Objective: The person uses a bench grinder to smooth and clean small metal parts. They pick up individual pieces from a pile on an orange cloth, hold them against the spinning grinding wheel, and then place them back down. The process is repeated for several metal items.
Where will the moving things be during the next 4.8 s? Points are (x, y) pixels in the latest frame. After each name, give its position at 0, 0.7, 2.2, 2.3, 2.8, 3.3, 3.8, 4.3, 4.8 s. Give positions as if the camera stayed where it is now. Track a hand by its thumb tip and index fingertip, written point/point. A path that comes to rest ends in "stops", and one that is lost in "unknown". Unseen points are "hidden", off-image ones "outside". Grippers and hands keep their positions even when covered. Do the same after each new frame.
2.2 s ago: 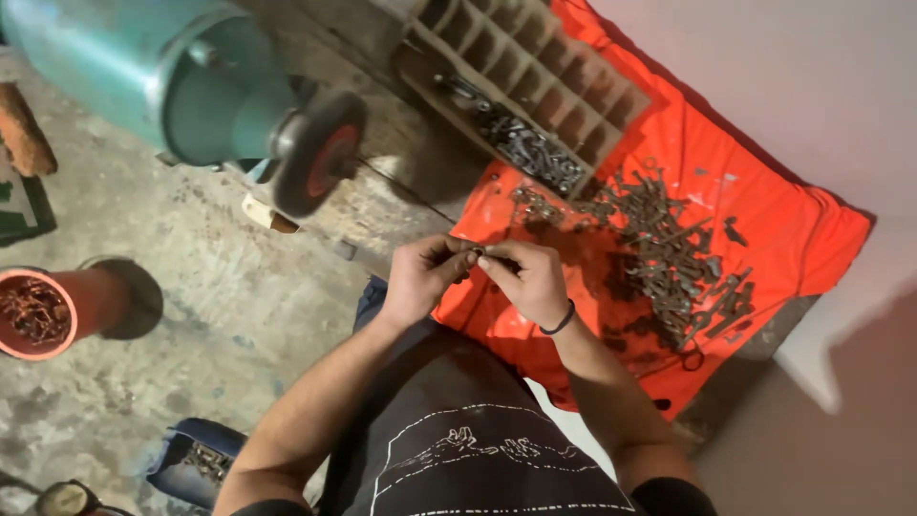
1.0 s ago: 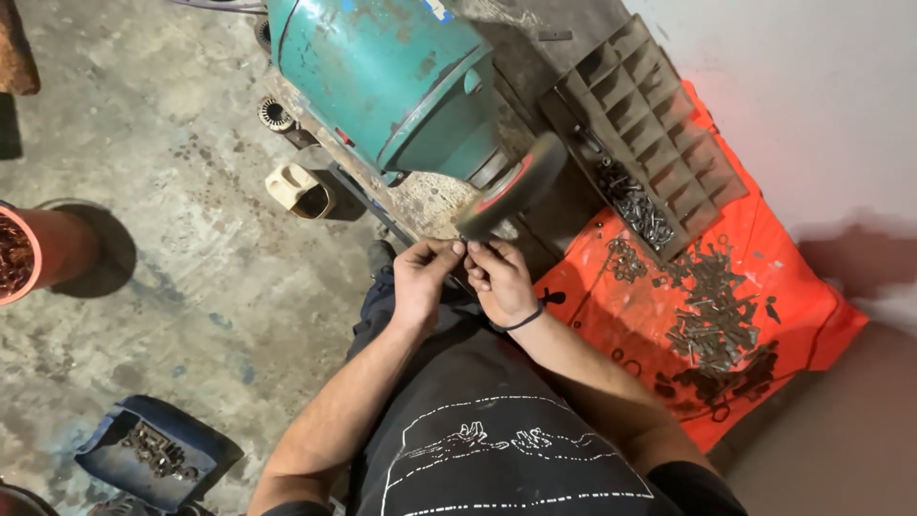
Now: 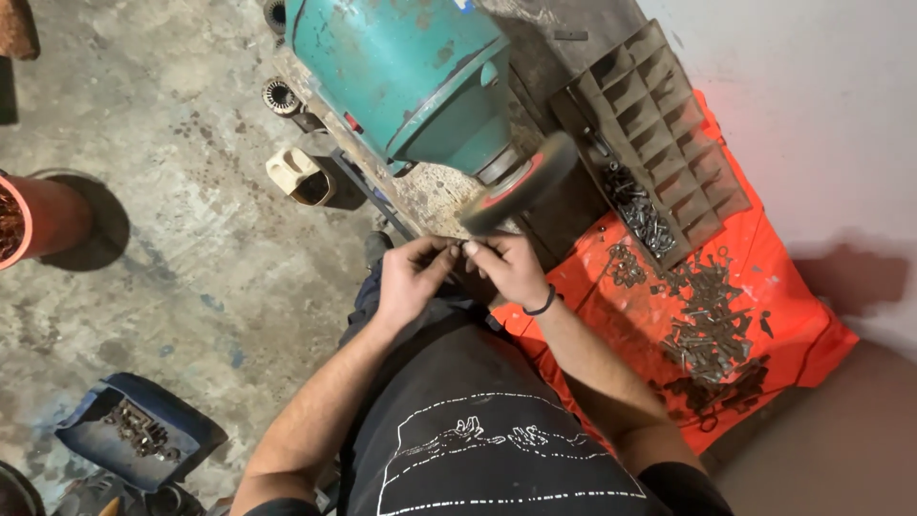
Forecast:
left hand: (453, 254)/(456, 251) (469, 239)/(474, 235) (467, 251)/(471, 235) (465, 245)/(470, 233) (455, 259)/(451, 255) (465, 263)/(462, 238) (468, 252)/(470, 241) (466, 257)/(469, 236) (472, 271)/(471, 243)
right hand: (471, 247)/(468, 257) (486, 234)/(482, 231) (484, 242)/(479, 232) (483, 240)/(475, 233) (465, 257)/(467, 255) (481, 238)/(475, 238) (479, 250)/(482, 244) (478, 257)/(476, 247) (478, 246)/(472, 254)

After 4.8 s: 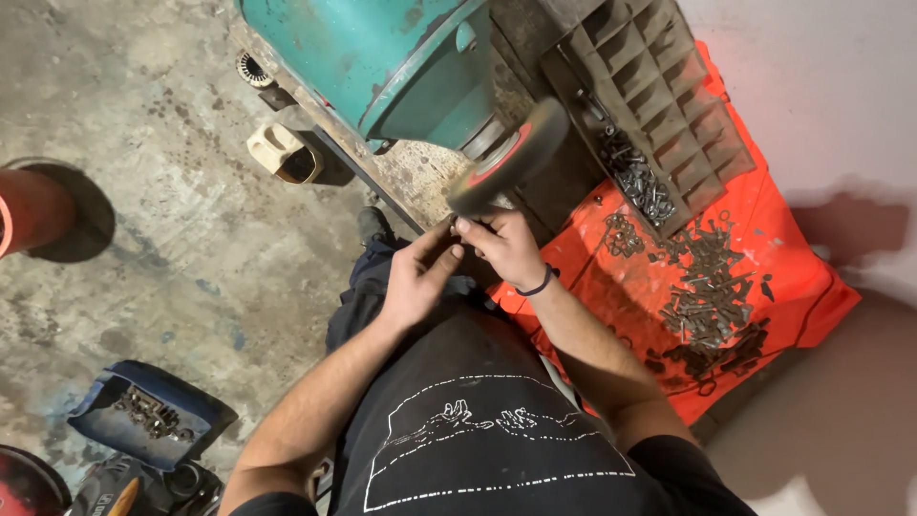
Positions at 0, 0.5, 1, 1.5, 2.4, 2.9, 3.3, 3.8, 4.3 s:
left hand: (457, 251)/(456, 220) (458, 236)/(454, 222) (448, 235)/(449, 218) (441, 238)/(440, 231) (441, 221)/(444, 221) (445, 223)/(448, 224) (448, 212)/(449, 219) (440, 232)/(443, 229) (442, 210)/(444, 217)
right hand: (463, 223)/(458, 232) (467, 216)/(460, 215) (462, 221)/(454, 224) (453, 241)/(454, 236) (460, 220)/(454, 219) (457, 233)/(456, 217) (465, 219)/(463, 217) (460, 231)/(453, 227) (462, 212)/(457, 210)

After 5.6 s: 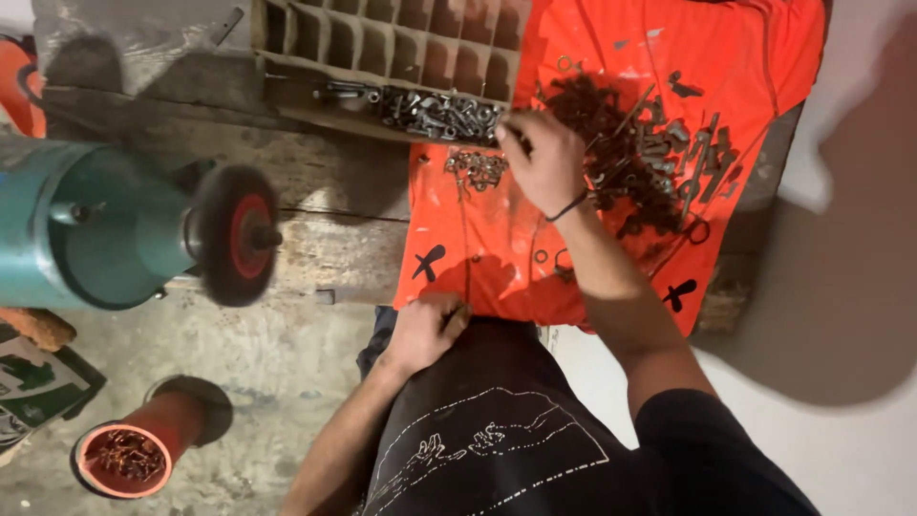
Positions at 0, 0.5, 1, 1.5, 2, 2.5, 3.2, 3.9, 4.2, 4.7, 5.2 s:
small metal washer: hidden hidden hidden (434, 261) (371, 269) (346, 263) (351, 265) (354, 262) (348, 268) (341, 286) (350, 268)
left hand: (466, 314)/(451, 318) (483, 306)/(470, 309) (480, 313)/(476, 300) (421, 273)/(419, 252) (364, 286)/(367, 273) (368, 306)/(340, 269) (364, 288)/(347, 257) (360, 286)/(347, 255) (356, 298)/(340, 265) (336, 296)/(342, 290) (340, 284)/(337, 273)
right hand: (501, 128)/(504, 118) (470, 175)/(464, 168) (464, 186)/(475, 181) (443, 259)/(444, 254) (380, 270)/(384, 268) (358, 254)/(363, 263) (346, 250)/(341, 251) (357, 244)/(351, 245) (353, 257)/(352, 265) (348, 288)/(349, 283) (363, 265)/(363, 258)

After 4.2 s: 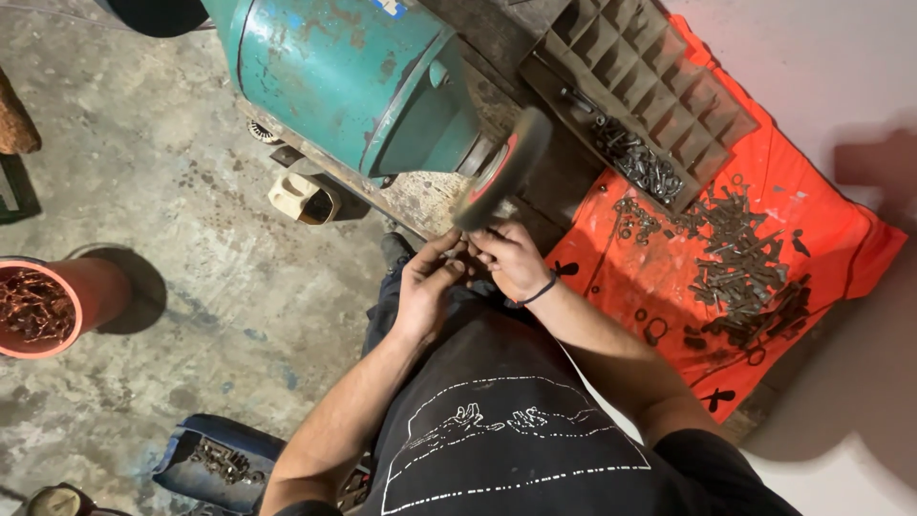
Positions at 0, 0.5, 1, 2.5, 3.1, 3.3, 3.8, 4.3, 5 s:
left hand: (459, 266)/(460, 232) (447, 255)/(450, 252) (456, 247)/(455, 237) (450, 231)/(452, 228) (453, 238)/(456, 232) (448, 237)/(459, 227) (454, 239)/(457, 231) (450, 242)/(449, 234) (450, 239)/(449, 231)
right hand: (477, 231)/(468, 238) (468, 254)/(465, 250) (470, 243)/(469, 237) (468, 228)/(461, 235) (471, 230)/(467, 236) (466, 233)/(461, 236) (468, 240)/(468, 237) (467, 232)/(465, 232) (465, 231)/(465, 231)

